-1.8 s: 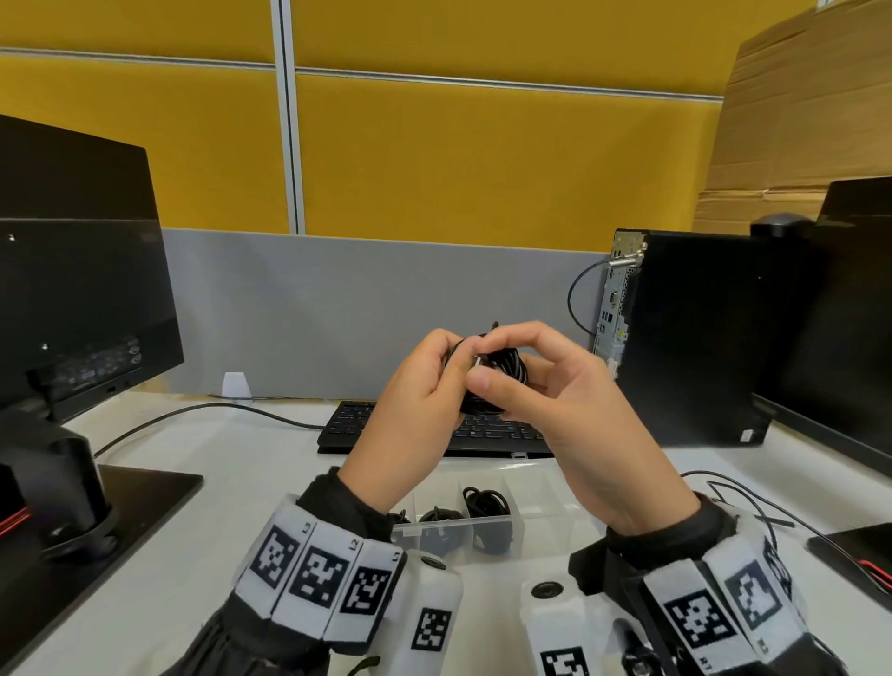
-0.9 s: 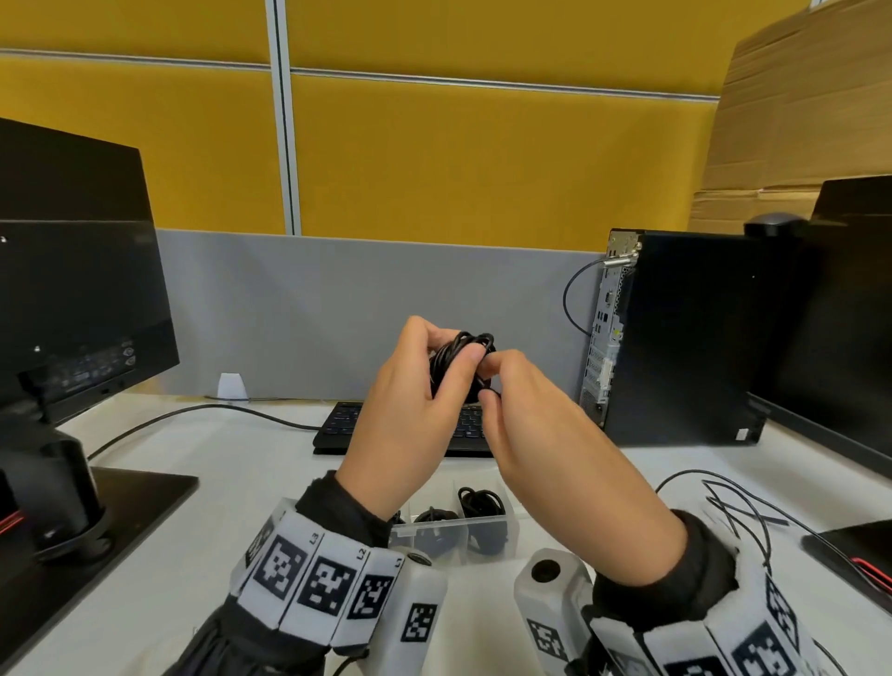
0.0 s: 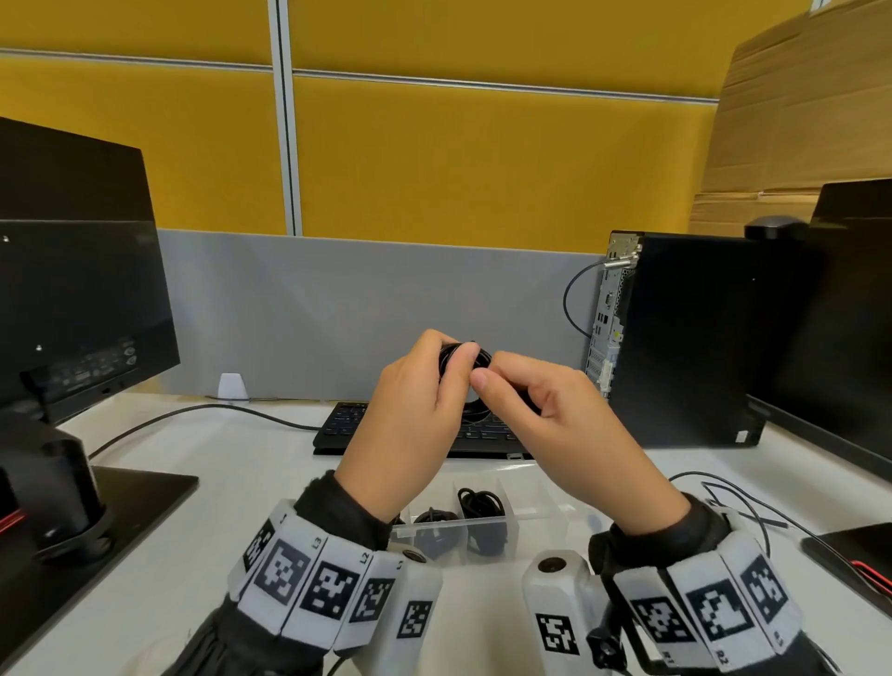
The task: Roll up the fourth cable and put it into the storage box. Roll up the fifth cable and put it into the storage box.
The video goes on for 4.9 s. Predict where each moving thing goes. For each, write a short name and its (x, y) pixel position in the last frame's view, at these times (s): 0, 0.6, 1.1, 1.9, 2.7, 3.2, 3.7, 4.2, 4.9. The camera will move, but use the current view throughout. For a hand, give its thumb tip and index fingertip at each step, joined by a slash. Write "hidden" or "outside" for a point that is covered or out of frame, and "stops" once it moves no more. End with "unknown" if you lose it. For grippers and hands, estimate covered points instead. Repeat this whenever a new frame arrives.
black cable: (471, 382) (469, 368) (475, 389) (451, 372) (531, 433) (527, 525) (533, 529) (539, 534) (527, 527)
black cable: (736, 502) (736, 502) (736, 502) (736, 502) (736, 502) (736, 502) (736, 502) (736, 502) (809, 525)
left hand: (474, 346)/(480, 366) (473, 359)/(476, 365) (483, 348)/(475, 373) (433, 319)/(438, 372) (503, 451)/(501, 434) (514, 495)/(513, 506) (520, 502)/(523, 511) (519, 503)/(522, 512) (561, 462)/(542, 418)
right hand: (471, 371)/(499, 420) (472, 387)/(478, 409) (485, 374)/(480, 404) (482, 359)/(455, 353) (527, 418)/(530, 428) (518, 502)/(521, 501) (530, 478)/(523, 464) (526, 490)/(529, 493) (694, 384)/(698, 420)

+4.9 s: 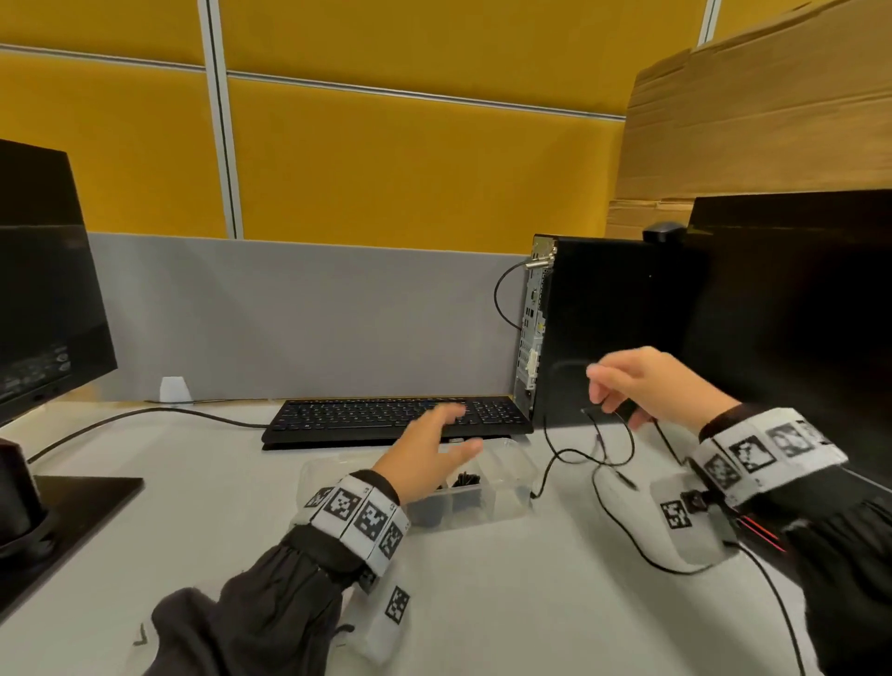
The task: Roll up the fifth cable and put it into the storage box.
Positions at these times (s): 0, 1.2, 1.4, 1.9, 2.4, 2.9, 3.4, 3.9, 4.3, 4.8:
black cable: (596, 446) (481, 361) (541, 395) (583, 424) (515, 399) (460, 385) (501, 350) (405, 350) (394, 279) (390, 336)
clear plastic storage box: (432, 498) (432, 498) (432, 498) (384, 562) (411, 504) stops
left hand: (482, 436)/(469, 400) (430, 370)/(434, 395) (444, 374)/(448, 399) (466, 372)/(475, 399) (423, 362)/(427, 390) (395, 349)/(398, 374) (347, 362)/(344, 393) (393, 339)/(396, 364) (364, 304)/(402, 320) (388, 346)/(402, 373)
right hand: (586, 365)/(590, 394) (529, 366)/(525, 348) (492, 527)/(483, 504) (471, 578)/(440, 542) (530, 489)/(510, 448) (502, 452)/(519, 379) (636, 339)/(625, 338) (389, 361)/(390, 327) (464, 286)/(446, 298) (428, 301)/(422, 326)

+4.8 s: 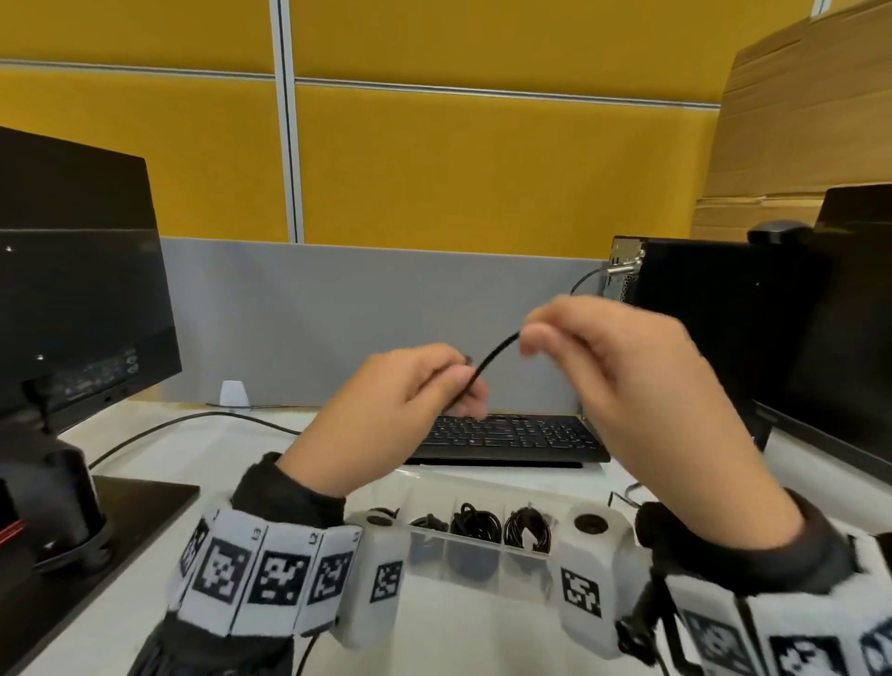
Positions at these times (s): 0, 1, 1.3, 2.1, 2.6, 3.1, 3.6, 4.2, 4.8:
black cable: (491, 357) (446, 351) (499, 422) (512, 411) (271, 303) (370, 327) (426, 320) (433, 329) (430, 318)
left hand: (466, 362)/(481, 395) (459, 300)/(490, 317) (521, 361)/(522, 459) (541, 364)/(537, 460) (225, 262)/(239, 283) (346, 281)/(395, 311) (434, 303)/(469, 323) (463, 312)/(485, 331) (442, 284)/(479, 308)
right hand: (529, 311)/(515, 342) (447, 435)/(431, 458) (563, 344)/(546, 363) (572, 323)/(564, 348) (709, 354)/(710, 390) (611, 387)/(626, 287) (453, 427)/(441, 463) (472, 440)/(468, 473) (468, 431)/(464, 475)

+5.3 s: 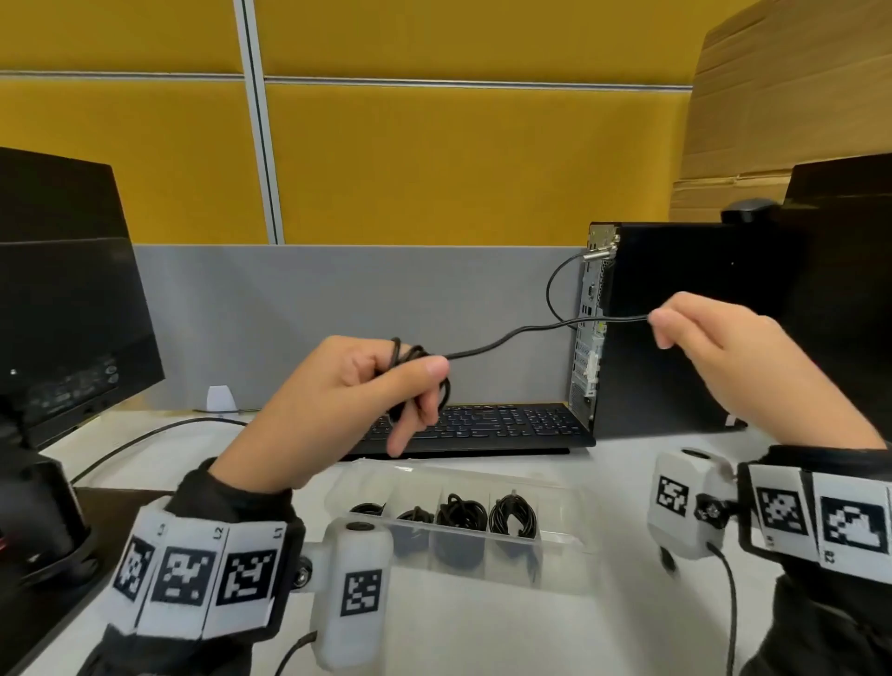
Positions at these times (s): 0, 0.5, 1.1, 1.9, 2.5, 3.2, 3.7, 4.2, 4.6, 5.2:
black cable: (414, 379) (319, 334) (453, 348) (401, 319) (485, 375) (464, 387) (441, 334) (439, 377) (436, 406) (456, 401)
left hand: (443, 353)/(435, 414) (320, 282)/(337, 328) (444, 313)/(496, 330) (367, 282)/(432, 291) (532, 388)/(538, 398) (480, 336)/(508, 407) (470, 324)/(480, 336) (428, 359)/(421, 412) (459, 364)/(416, 451) (467, 364)/(462, 348)
right hand: (655, 313)/(661, 353) (756, 367)/(754, 390) (493, 344)/(469, 365) (504, 388)/(485, 409) (499, 321)/(500, 340) (499, 353)/(516, 370) (462, 380)/(433, 400) (397, 428)/(417, 332) (382, 444)/(431, 394) (454, 336)/(480, 386)

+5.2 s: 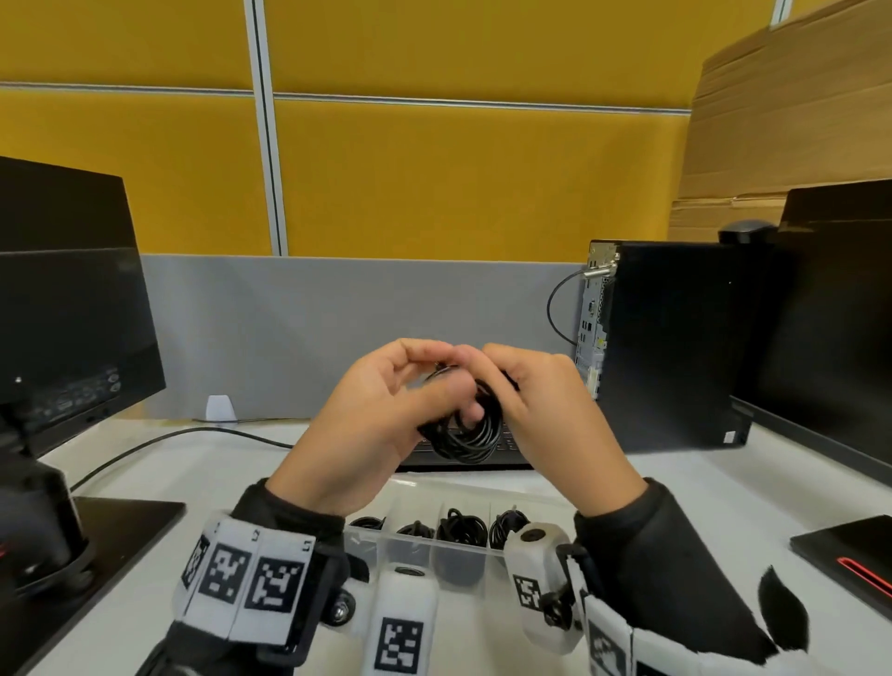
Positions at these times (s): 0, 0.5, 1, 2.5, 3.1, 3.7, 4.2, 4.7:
black cable: (461, 418) (440, 400) (446, 384) (427, 373) (425, 371) (442, 370) (430, 362) (422, 370)
left hand: (473, 382)/(467, 364) (447, 386)/(458, 349) (440, 366)/(460, 325) (429, 367)/(449, 342) (412, 379)/(429, 341) (432, 361)/(451, 353) (428, 344)/(429, 347) (429, 353)/(426, 338)
right hand: (461, 354)/(484, 403) (459, 356)/(482, 407) (495, 353)/(479, 368) (451, 369)/(434, 364) (426, 389)/(435, 343) (439, 410)/(433, 363) (447, 360)/(450, 350) (470, 383)/(454, 390)

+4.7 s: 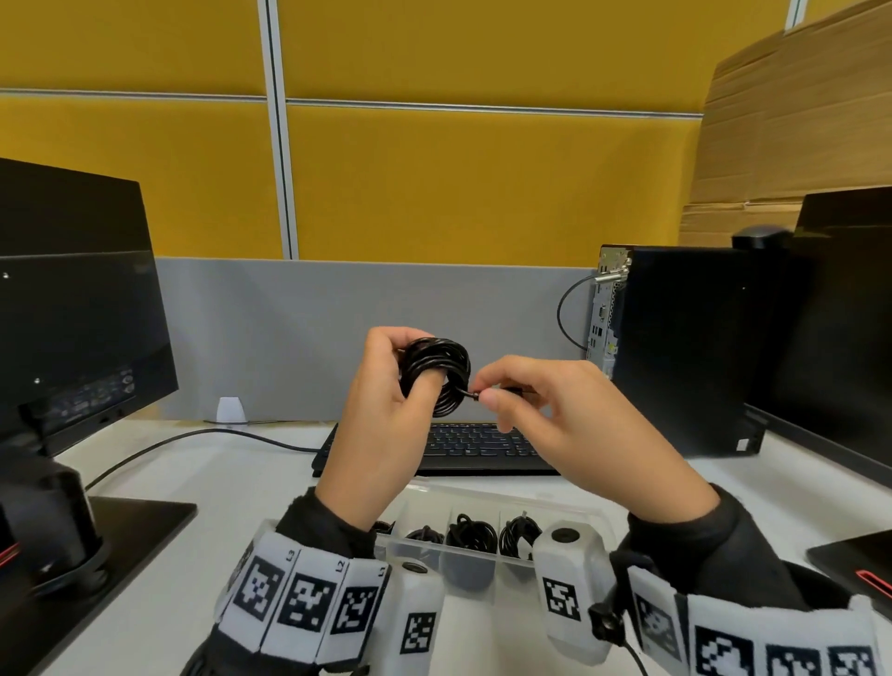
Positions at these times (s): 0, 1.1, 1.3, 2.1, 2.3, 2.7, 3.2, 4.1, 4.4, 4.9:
black cable: (435, 375) (447, 369) (453, 365) (428, 356) (437, 356) (455, 362) (481, 386) (578, 563) (577, 571) (583, 589)
left hand: (442, 358)/(439, 343) (468, 352)/(463, 338) (465, 346)/(470, 337) (438, 321)/(448, 335) (451, 334)/(449, 329) (458, 339)/(470, 338) (484, 360)/(484, 367) (497, 560)/(503, 557) (507, 559)/(504, 558) (509, 562)/(503, 561)
right hand: (484, 389)/(467, 396) (473, 372)/(474, 420) (476, 383)/(466, 428) (483, 380)/(457, 415) (498, 376)/(478, 396) (505, 365)/(479, 360) (499, 375)/(472, 378) (564, 555)/(586, 555) (563, 544)/(578, 544) (571, 579)/(584, 563)

